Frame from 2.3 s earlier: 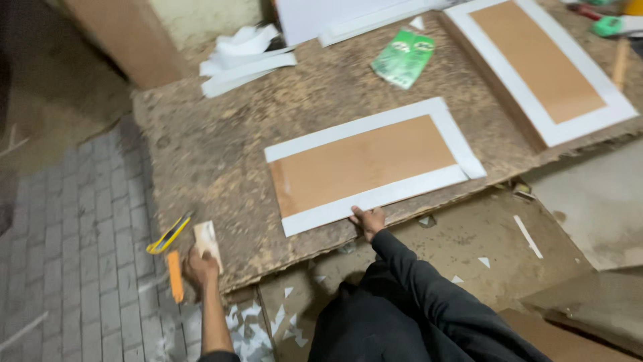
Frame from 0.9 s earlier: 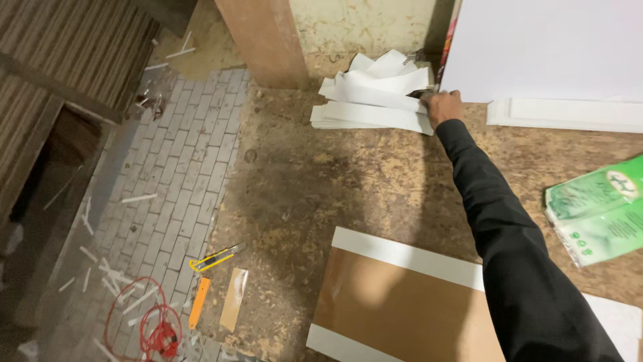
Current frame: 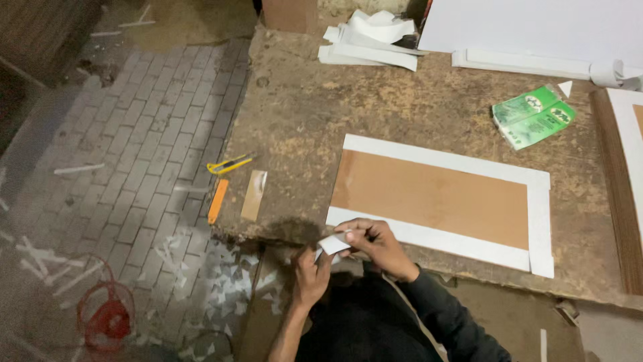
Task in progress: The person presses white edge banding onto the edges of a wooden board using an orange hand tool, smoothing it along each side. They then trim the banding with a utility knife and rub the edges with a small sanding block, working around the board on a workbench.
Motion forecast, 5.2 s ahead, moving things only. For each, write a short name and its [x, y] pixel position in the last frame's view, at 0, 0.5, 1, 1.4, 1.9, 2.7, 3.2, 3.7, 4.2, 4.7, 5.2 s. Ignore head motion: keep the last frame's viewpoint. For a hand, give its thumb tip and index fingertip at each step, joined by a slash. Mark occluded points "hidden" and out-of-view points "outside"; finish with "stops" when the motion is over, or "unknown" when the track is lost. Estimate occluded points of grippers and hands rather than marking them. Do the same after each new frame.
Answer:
white edge banding strip: [336, 243] [336, 265] [358, 208] [351, 187] stops
left hand: [329, 247]/[326, 242] [342, 273]/[340, 268] [340, 256]/[342, 253] [341, 235]/[335, 232] [337, 236]/[325, 232] [336, 234]/[325, 231] [336, 233]/[325, 231] [335, 233]/[325, 230] [337, 234]/[333, 235] stops
right hand: [345, 240]/[337, 232] [337, 238]/[334, 232] [371, 157]/[374, 159] [351, 141]/[355, 136] [356, 142]/[357, 138] [357, 142]/[359, 139] [356, 141]/[357, 139] [358, 140]/[359, 137] [355, 173]/[361, 140] [357, 165]/[353, 146] [359, 191]/[350, 161]

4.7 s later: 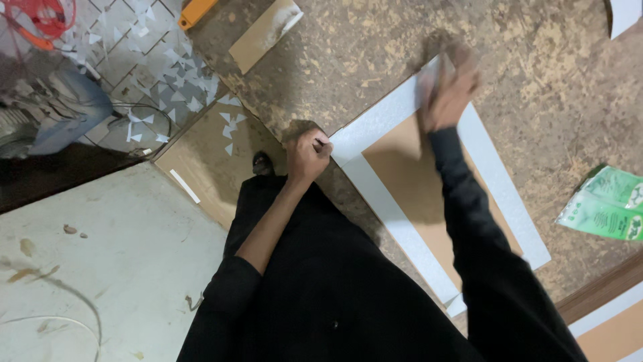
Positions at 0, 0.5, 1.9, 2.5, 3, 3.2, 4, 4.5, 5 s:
flat orange hand tool: [197, 11] [197, 11] [363, 151] [465, 92] [382, 157] [360, 166] [370, 205] [357, 183] [346, 159]
yellow utility knife: outside outside outside outside outside outside outside [348, 97] [366, 129]
left hand: [330, 144]/[325, 142] [331, 144]/[326, 142] [332, 120]/[354, 128] [427, 58]/[447, 68] [339, 120]/[361, 132] [320, 137]/[343, 141] outside [334, 98]/[347, 80] [340, 142]/[362, 120]
right hand: [417, 87]/[436, 60] [390, 120]/[415, 76] [313, 167]/[345, 150] [303, 166]/[335, 151] [305, 167]/[335, 153] [313, 169]/[341, 163] [333, 190]/[382, 190] [316, 169]/[375, 185] [297, 161]/[355, 169]

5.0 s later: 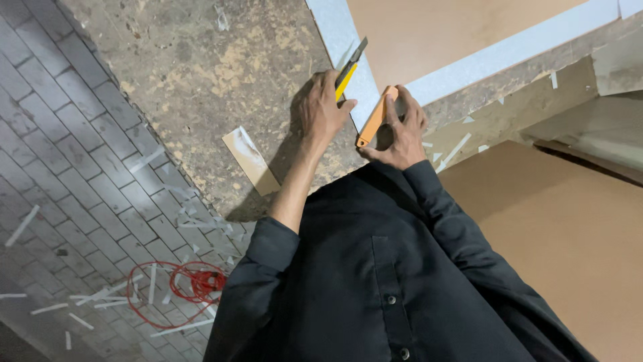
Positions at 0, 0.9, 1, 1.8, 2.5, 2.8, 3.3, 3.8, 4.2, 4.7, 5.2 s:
flat orange hand tool: [376, 118] [378, 117] [377, 117] [376, 117] [383, 108] [385, 108] [377, 117] [370, 107] [285, 50] [271, 63] [271, 63]
yellow utility knife: [348, 74] [354, 73] [354, 74] [353, 74] [371, 115] [376, 113] [352, 153] [352, 108] [272, 50] [253, 60] [253, 60]
left hand: [354, 103]/[337, 75] [360, 101]/[341, 73] [361, 101]/[342, 73] [359, 97]/[341, 67] [371, 140]/[369, 111] [371, 141]/[372, 111] [347, 180]/[351, 151] [364, 120]/[345, 87] [283, 61]/[265, 29] [344, 123]/[346, 103] [334, 113]/[329, 103]
right hand: [361, 153]/[387, 95] [366, 150]/[392, 96] [366, 150]/[392, 96] [364, 150]/[390, 96] [368, 149]/[387, 99] [375, 148]/[388, 102] [367, 158]/[390, 96] [357, 143]/[380, 95] [370, 127]/[374, 105] [428, 163]/[427, 155] [436, 138]/[434, 119]

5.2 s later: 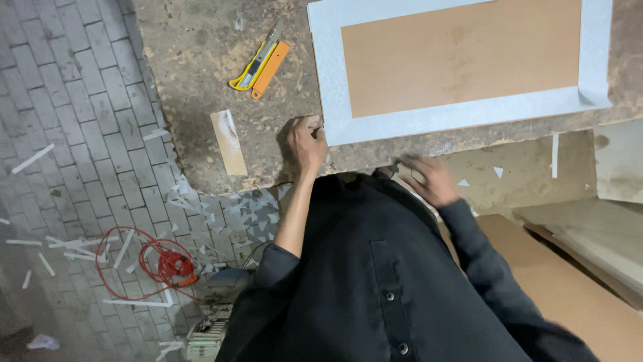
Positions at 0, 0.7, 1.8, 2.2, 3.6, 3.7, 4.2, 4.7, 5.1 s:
white edge banding strip: [332, 72] [332, 72] [328, 61] [328, 60] [330, 56] [332, 56] [330, 60] stops
white triangular banding offcut: hidden [328, 131] [230, 201] hidden hidden hidden hidden hidden hidden
left hand: [321, 131]/[319, 120] [327, 124]/[324, 121] [223, 205]/[220, 206] [164, 217]/[158, 225] [228, 153]/[231, 130] [241, 151]/[247, 128] [315, 149]/[338, 129] [314, 151]/[338, 131] [316, 150]/[334, 126]
right hand: [405, 178]/[407, 162] [344, 140]/[344, 116] [354, 107]/[362, 109] [361, 104]/[369, 107] [365, 109]/[372, 115] [365, 110]/[372, 116] [357, 112]/[365, 117] stops

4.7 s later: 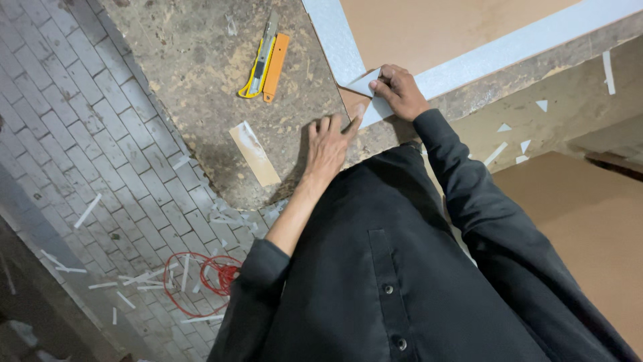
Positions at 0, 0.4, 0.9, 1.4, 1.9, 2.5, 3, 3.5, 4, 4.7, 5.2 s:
flat orange hand tool: [275, 67] [275, 67] [275, 67] [275, 67] [275, 67] [278, 50] [294, 65] [335, 78] [352, 97] [365, 91] [346, 69]
left hand: [339, 137]/[360, 108] [341, 136]/[354, 105] [345, 144]/[355, 114] [344, 140]/[356, 116] [344, 125]/[354, 97] [287, 79]/[272, 54] [291, 82]/[278, 62] [332, 89]/[325, 77] [336, 107]/[342, 92] [348, 103]/[354, 88] [341, 98]/[345, 81]
right hand: [372, 84]/[385, 85] [373, 83]/[385, 85] [374, 83]/[384, 86] [373, 83]/[384, 85] [374, 82]/[383, 86] [360, 122]/[354, 108] [394, 104]/[397, 93] stops

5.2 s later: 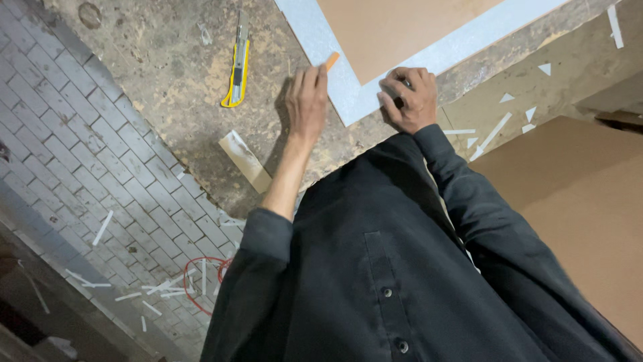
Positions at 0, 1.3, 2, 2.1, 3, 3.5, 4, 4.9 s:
brown board with white border: [417, 16] outside outside outside outside outside outside [387, 5]
flat orange hand tool: [330, 62] [365, 96] [299, 99] [288, 103] [356, 108] [394, 107] [408, 110] [373, 115]
left hand: [329, 92]/[331, 74] [363, 113]/[354, 97] [305, 110]/[293, 101] [293, 108]/[279, 102] [361, 107]/[341, 72] [382, 98]/[374, 71] [389, 97]/[385, 72] [357, 119]/[352, 82]
right hand: [384, 95]/[384, 83] outside outside outside [394, 134]/[412, 101] [378, 141]/[401, 80] [388, 139]/[418, 83] [368, 150]/[380, 94]

